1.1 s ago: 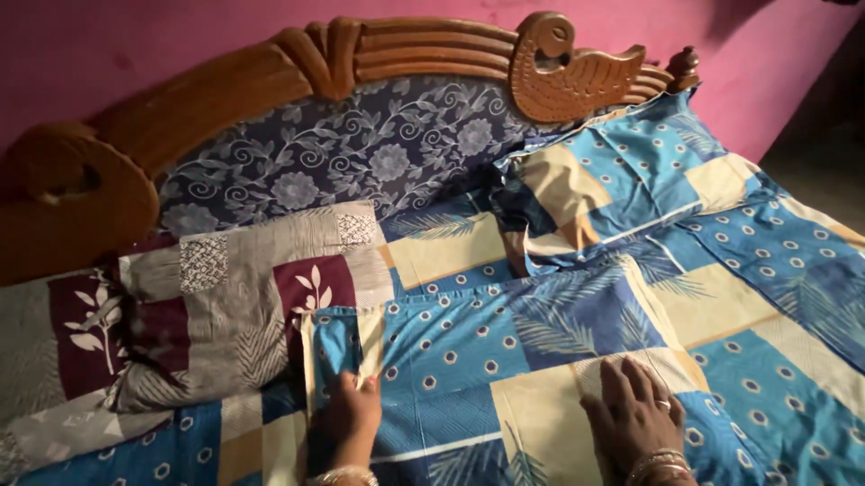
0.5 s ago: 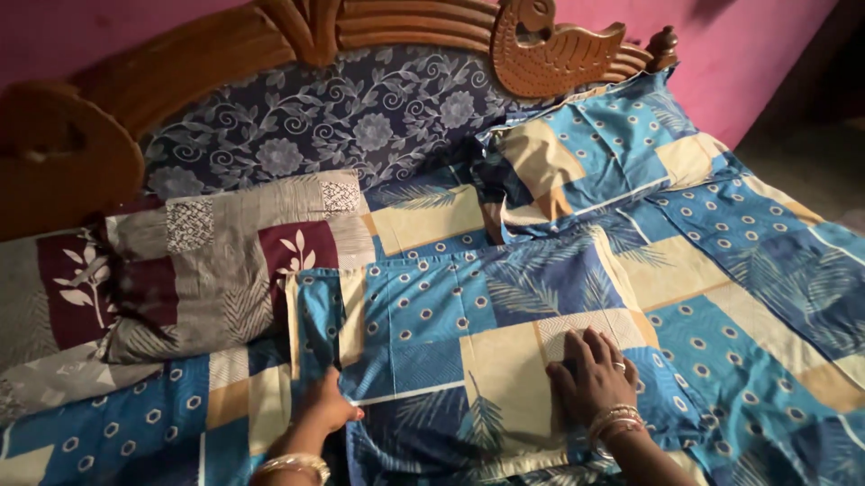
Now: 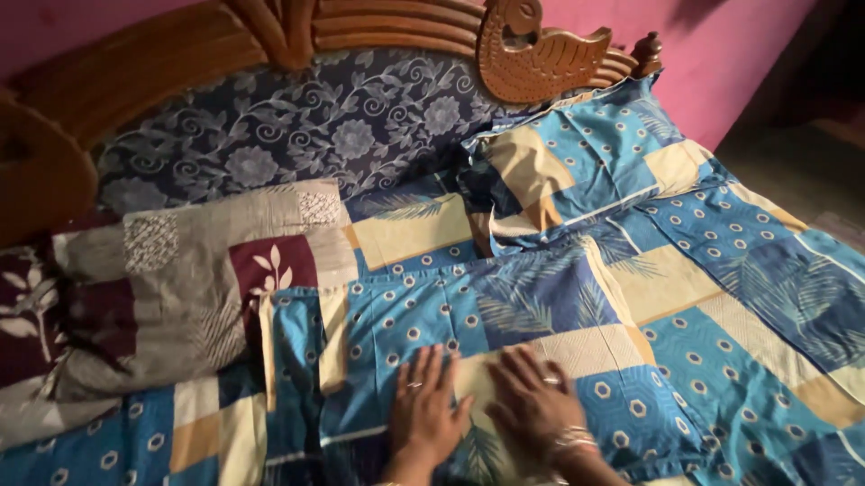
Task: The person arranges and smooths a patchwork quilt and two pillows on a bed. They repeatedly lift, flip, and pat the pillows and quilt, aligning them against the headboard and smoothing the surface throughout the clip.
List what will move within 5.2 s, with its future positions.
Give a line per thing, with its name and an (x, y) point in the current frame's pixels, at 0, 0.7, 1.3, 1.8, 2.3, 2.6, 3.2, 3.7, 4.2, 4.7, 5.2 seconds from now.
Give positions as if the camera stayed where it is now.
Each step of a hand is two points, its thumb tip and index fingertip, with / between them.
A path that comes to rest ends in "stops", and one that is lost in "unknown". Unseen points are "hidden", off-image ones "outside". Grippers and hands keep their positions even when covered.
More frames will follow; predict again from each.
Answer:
blue patchwork pillow: (473, 371) (464, 343) (462, 347) (460, 347) (468, 342) (464, 344) (472, 359) (476, 357) (469, 352) (474, 362) (477, 358)
left hand: (459, 392)/(451, 348) (424, 312)/(401, 284) (342, 284)/(318, 280) (331, 282)/(331, 279) (417, 299)/(396, 281) (429, 306)/(399, 287) (461, 354)/(411, 318) (440, 382)/(393, 347) (439, 375)/(391, 342) (446, 389)/(385, 346) (459, 402)/(384, 345)
right hand: (499, 404)/(502, 356) (515, 303)/(528, 269) (475, 285)/(492, 259) (471, 290)/(488, 268) (501, 283)/(511, 260) (538, 291)/(549, 271) (563, 343)/(608, 322) (587, 363)/(631, 330) (587, 358)/(630, 324) (590, 362)/(634, 327) (469, 355)/(506, 306)

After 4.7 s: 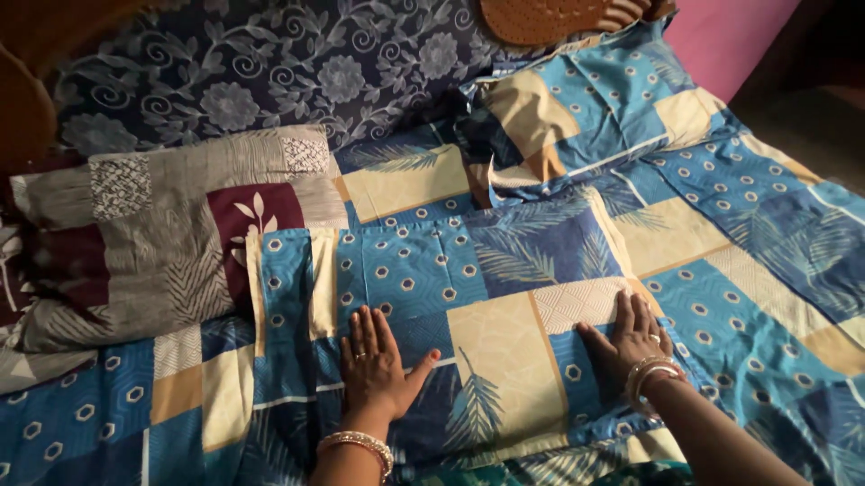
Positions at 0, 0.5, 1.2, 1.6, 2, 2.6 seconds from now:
left hand: (433, 349)/(370, 306) (446, 362)/(370, 305) stops
right hand: (582, 326)/(629, 291) (458, 315)/(497, 267) (569, 295)/(629, 289) (605, 297)/(627, 278) (633, 284)/(643, 317) (630, 283)/(637, 313)

